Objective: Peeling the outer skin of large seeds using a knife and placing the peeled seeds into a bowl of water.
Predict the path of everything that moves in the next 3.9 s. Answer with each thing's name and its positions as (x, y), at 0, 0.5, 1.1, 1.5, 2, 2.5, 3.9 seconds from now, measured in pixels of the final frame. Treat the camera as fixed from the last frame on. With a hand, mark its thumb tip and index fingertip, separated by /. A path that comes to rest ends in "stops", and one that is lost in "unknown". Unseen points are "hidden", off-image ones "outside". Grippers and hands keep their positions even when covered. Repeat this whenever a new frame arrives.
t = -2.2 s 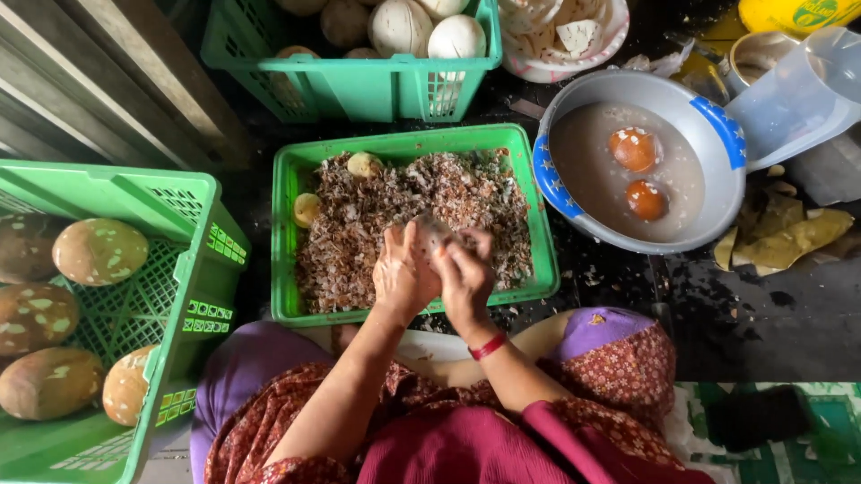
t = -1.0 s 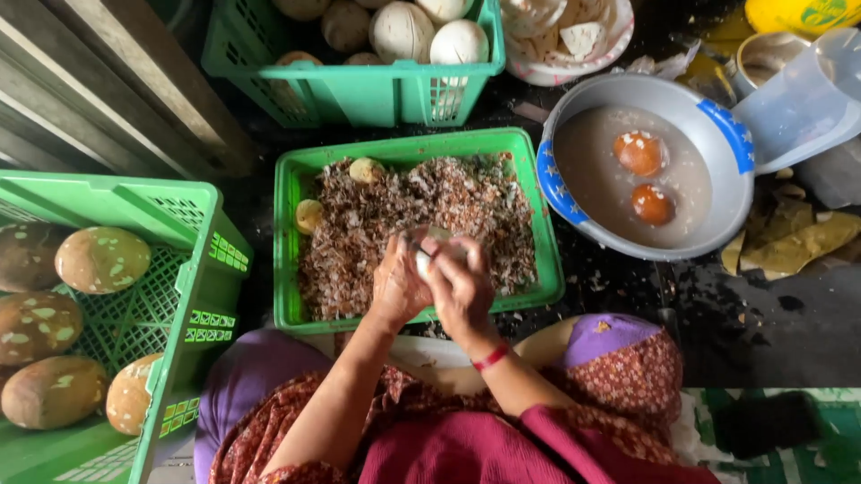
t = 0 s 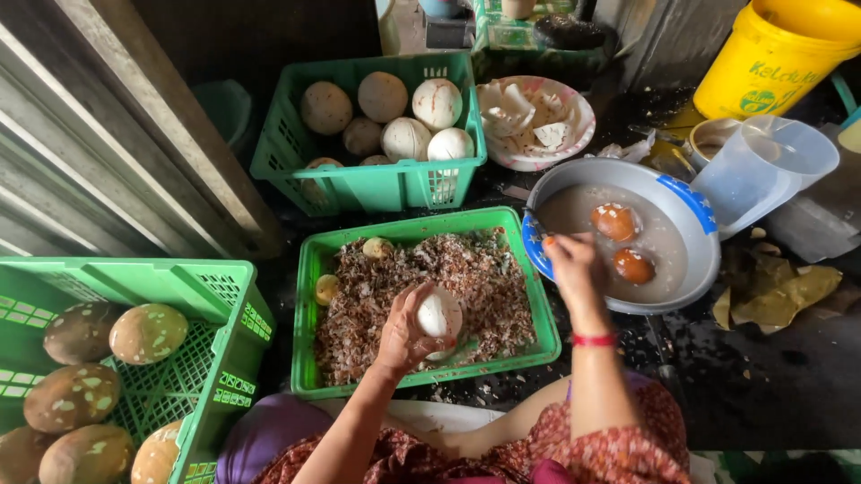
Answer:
small white peeled coconut: (439, 315) (407, 304) (338, 143) stops
large white coconut with brown flecks: (437, 104) (437, 104) (437, 104) (437, 104) (445, 90) (445, 70) (433, 320)
black-handled peeling knife: (543, 234) (549, 242) (556, 250) (559, 254) (570, 255) hidden (468, 293)
left hand: (459, 346)/(432, 280) (429, 309)/(400, 270) (351, 118)/(317, 141) (409, 132)/(393, 166) (461, 103)/(431, 50) (433, 70)/(430, 63) (452, 344)/(423, 281)
right hand: (545, 242)/(548, 244) (570, 273)/(567, 278) (578, 267)/(577, 264) (560, 256)/(565, 252) (566, 259)/(569, 255) (563, 259)/(570, 250) (470, 301)/(464, 301)

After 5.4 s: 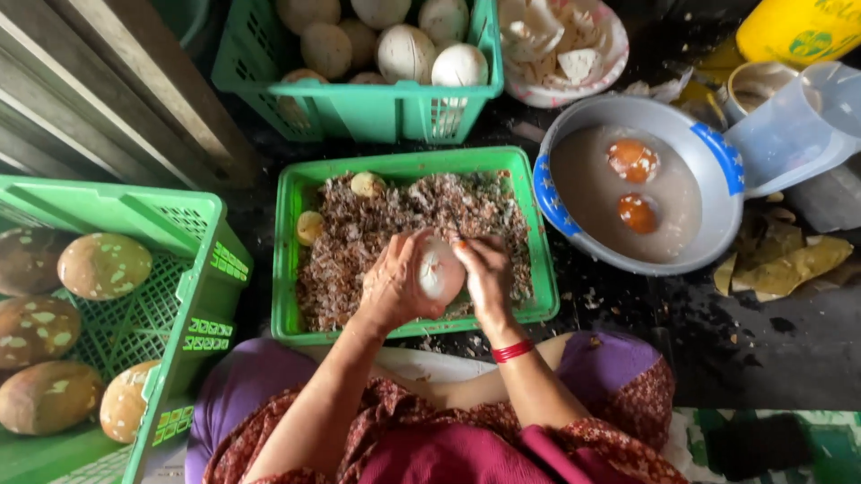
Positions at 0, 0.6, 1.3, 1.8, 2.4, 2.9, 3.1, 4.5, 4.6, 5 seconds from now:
black-handled peeling knife: (457, 239) (470, 233) (407, 256) (469, 235) (462, 230) (414, 249) (452, 227) (479, 290) stops
left hand: (440, 306)/(432, 228) (441, 307)/(431, 236) (449, 282)/(425, 231) (444, 304)/(419, 217) (448, 294)/(425, 233) (437, 278)/(426, 231) (455, 294)/(428, 228) (162, 318)/(181, 290) (192, 304)/(205, 282) (197, 315)/(172, 292)
right hand: (455, 241)/(450, 241) (463, 246)/(459, 246) (422, 264)/(424, 254) (465, 246)/(460, 251) (458, 243)/(449, 247) (423, 264)/(425, 252) (454, 238)/(454, 245) (484, 271)/(478, 276) stops

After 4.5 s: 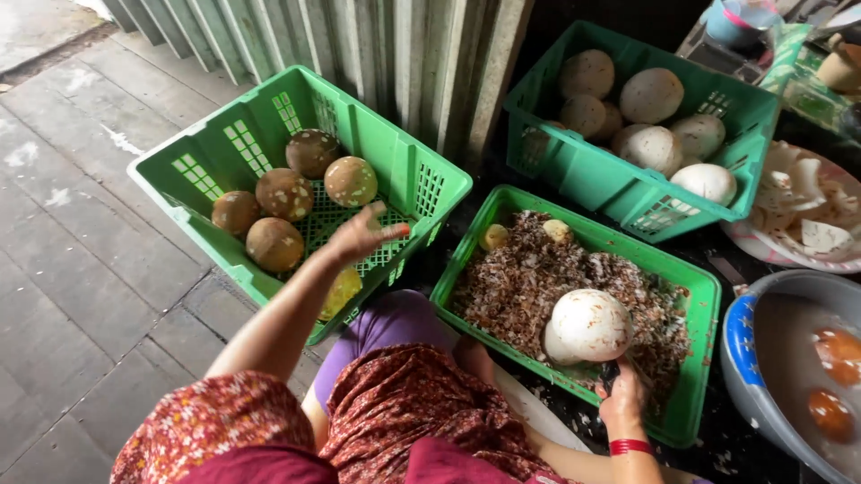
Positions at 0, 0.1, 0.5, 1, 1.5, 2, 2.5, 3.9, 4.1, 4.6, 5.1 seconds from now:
black-handled peeling knife: (609, 370) (608, 370) (608, 370) (600, 367) (648, 305) (595, 307) (656, 298) (608, 280) (635, 298) (643, 319) (619, 311)
left hand: (372, 233)/(388, 223) (403, 236)/(407, 227) (409, 245)/(391, 220) (567, 296)/(562, 225) (597, 362)/(603, 295) (599, 361)/(600, 295) (604, 353)/(614, 293) (593, 344)/(620, 293) (598, 349)/(620, 291) (594, 360)/(627, 298) (596, 347)/(618, 288)
right hand: (624, 356)/(615, 357) (621, 352)/(612, 355) (621, 351)/(609, 353) (609, 349)/(601, 354) (637, 318)/(633, 311) (613, 324)/(611, 320) (637, 314)/(637, 317) (614, 307)/(618, 301) (624, 309)/(629, 306) (644, 323)/(637, 327) (620, 317)/(621, 318)

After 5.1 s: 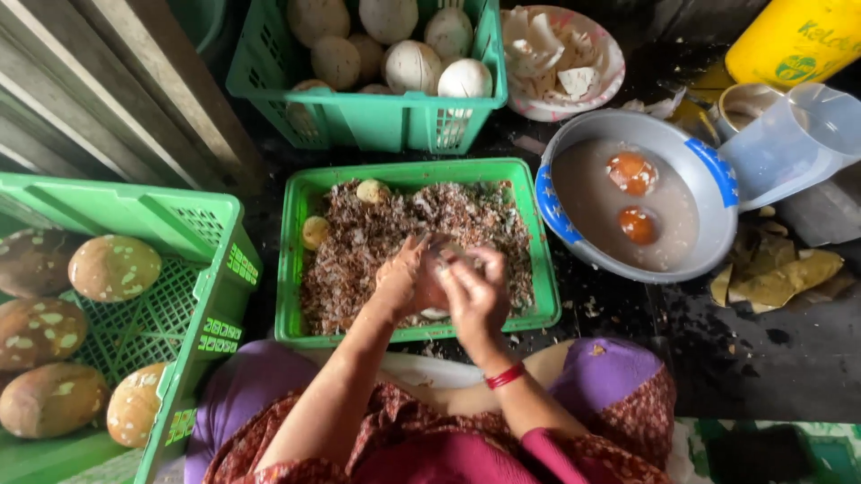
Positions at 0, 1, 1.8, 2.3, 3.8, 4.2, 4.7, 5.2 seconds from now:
black-handled peeling knife: (449, 257) (434, 263) (467, 239) (444, 261) (475, 245) (478, 238) (470, 232) (470, 235)
left hand: (453, 297)/(445, 230) (453, 298)/(437, 236) (464, 305)/(444, 236) (455, 299)/(439, 241) (452, 311)/(441, 235) (447, 312)/(443, 239) (453, 301)/(441, 229) (469, 306)/(411, 224)
right hand: (452, 262)/(454, 262) (452, 268)/(451, 269) (464, 248)/(460, 251) (438, 268)/(436, 263) (470, 256)/(464, 255) (471, 250)/(459, 253) stops

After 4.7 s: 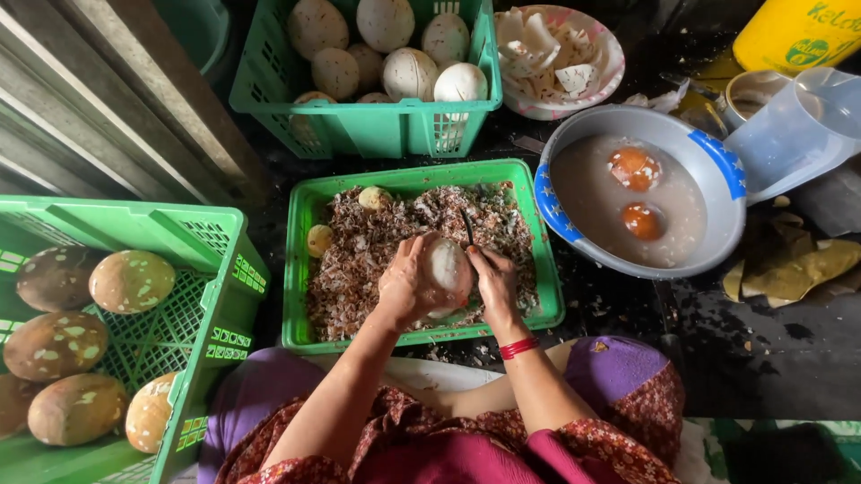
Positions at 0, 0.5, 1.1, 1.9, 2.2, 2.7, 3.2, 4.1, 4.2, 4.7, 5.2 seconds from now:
black-handled peeling knife: (470, 234) (470, 236) (475, 247) (473, 241) (482, 246) (476, 247) (472, 246) (477, 237) (471, 238) (475, 233) (450, 236)
left hand: (456, 303)/(441, 232) (471, 307)/(410, 229) (244, 198)/(199, 178) outside outside (173, 198)/(120, 149) (460, 300)/(441, 223) (462, 304)/(442, 239) (464, 307)/(440, 240) stops
right hand: (468, 244)/(461, 251) (471, 246)/(465, 253) (477, 255)/(473, 264) (479, 255)/(475, 261) (484, 258)/(480, 260) (481, 262)/(475, 262) (474, 257)/(471, 262) (474, 249)/(469, 254) (467, 257)/(465, 250) (470, 248)/(465, 252) (454, 257)/(459, 258)

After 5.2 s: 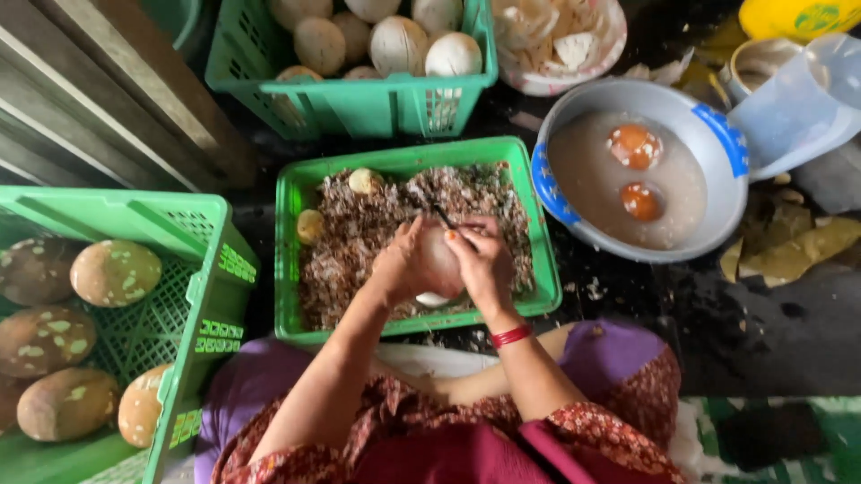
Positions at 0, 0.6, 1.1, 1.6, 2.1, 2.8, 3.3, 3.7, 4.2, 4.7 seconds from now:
large white coconut with brown flecks: (437, 259) (436, 258) (438, 260) (433, 250) (431, 256) (450, 260) (446, 256) (457, 262) (437, 260) (466, 257)
black-handled peeling knife: (443, 218) (435, 229) (488, 220) (435, 219) (467, 226) (474, 223) (478, 220) (492, 220) (412, 243) hidden
left hand: (456, 295)/(432, 220) (457, 284)/(438, 217) (461, 296)/(435, 211) (455, 281)/(432, 216) (453, 283)/(421, 211) (466, 291)/(435, 226) (455, 268)/(412, 234) (464, 297)/(451, 229) (446, 282)/(437, 229) (470, 294)/(445, 238)
right hand: (447, 239)/(451, 240) (447, 244)/(450, 235) (480, 232)/(477, 233) (443, 234)/(443, 227) (463, 241)/(460, 244) (473, 231)/(471, 232) (484, 235)/(479, 236) (485, 229)/(487, 238) (436, 254)/(436, 254) (500, 250)/(483, 238)

